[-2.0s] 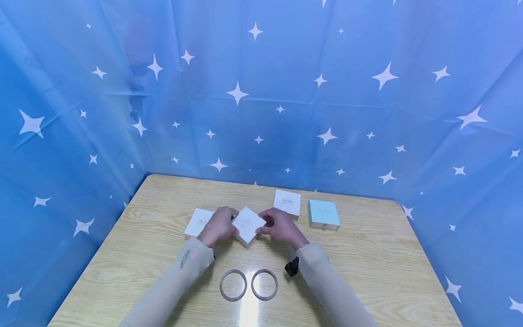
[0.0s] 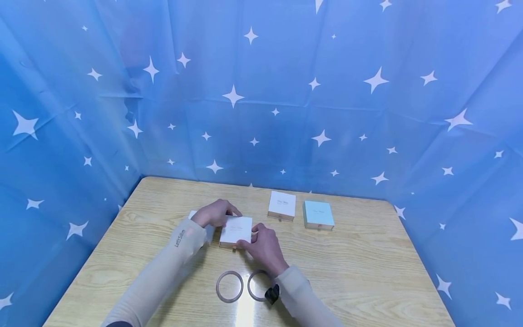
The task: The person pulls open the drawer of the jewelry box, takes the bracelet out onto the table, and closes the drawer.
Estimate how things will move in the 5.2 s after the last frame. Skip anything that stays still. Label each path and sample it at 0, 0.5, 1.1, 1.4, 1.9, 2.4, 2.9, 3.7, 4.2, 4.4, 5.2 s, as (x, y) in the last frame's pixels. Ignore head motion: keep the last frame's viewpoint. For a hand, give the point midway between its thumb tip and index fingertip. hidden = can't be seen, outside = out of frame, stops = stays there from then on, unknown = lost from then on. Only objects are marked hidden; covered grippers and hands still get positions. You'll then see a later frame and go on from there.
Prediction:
white square jewelry box: (282, 205) (282, 205) (282, 205) (282, 205) (283, 204) (283, 204) (280, 205) (279, 208) (278, 213) (278, 215) (276, 222)
left hand: (237, 220) (256, 211) (274, 196) (279, 192) (284, 195) (284, 197) (281, 199) (277, 206) (278, 215) (278, 218) (283, 233)
right hand: (252, 237) (262, 225) (287, 210) (292, 209) (291, 215) (292, 214) (293, 210) (292, 211) stops

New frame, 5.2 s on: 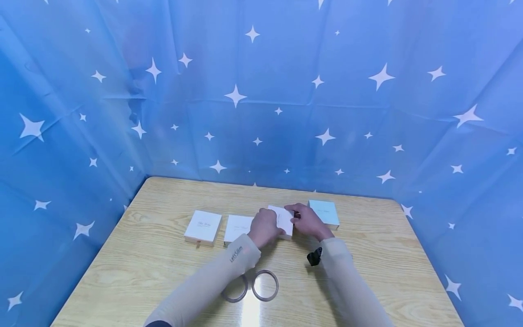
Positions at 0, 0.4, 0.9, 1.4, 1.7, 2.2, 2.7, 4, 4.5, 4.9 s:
right hand: (295, 214) (294, 216) (299, 214) (304, 222) (302, 225) (300, 228) (300, 230) (309, 233) (312, 234) (314, 235)

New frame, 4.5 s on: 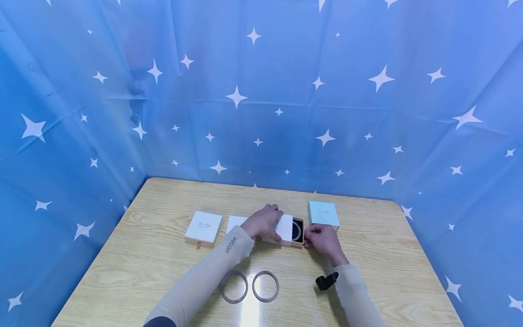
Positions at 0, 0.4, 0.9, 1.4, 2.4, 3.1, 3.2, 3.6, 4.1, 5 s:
right hand: (312, 235) (314, 236) (316, 238) (319, 240) (323, 242) (317, 232) (313, 232) (304, 234) (300, 234) (300, 236)

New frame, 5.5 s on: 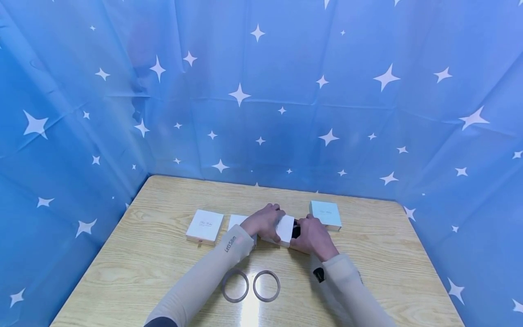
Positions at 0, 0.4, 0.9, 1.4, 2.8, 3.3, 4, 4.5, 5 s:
pale bangle bracelet: (299, 232) (299, 231) (300, 231) (303, 231) (296, 263) (295, 279) (296, 287) stops
right hand: (302, 237) (302, 237) (302, 235) (306, 232) (297, 259) (297, 282) (297, 290) (296, 284) (305, 255)

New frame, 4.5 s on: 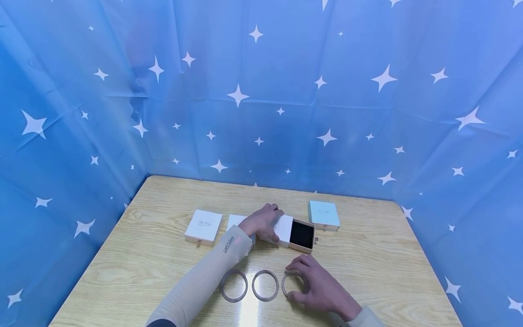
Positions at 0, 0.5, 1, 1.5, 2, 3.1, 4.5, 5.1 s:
right hand: (294, 283) (303, 255) (318, 234) (324, 237) (322, 241) (316, 238) (299, 233) (298, 233)

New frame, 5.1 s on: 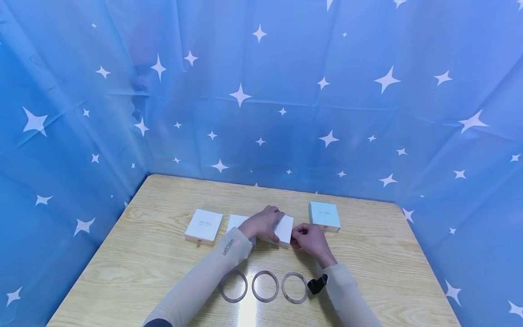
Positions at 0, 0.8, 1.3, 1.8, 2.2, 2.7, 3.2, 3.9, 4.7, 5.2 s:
left hand: (289, 229) (283, 225) (280, 233) (281, 237) (280, 235) (280, 229) (281, 225) (281, 225) (315, 210) (316, 204)
right hand: (298, 234) (299, 221) (295, 222) (297, 225) (299, 231) (299, 237) (295, 240) (295, 239) (324, 219) (340, 218)

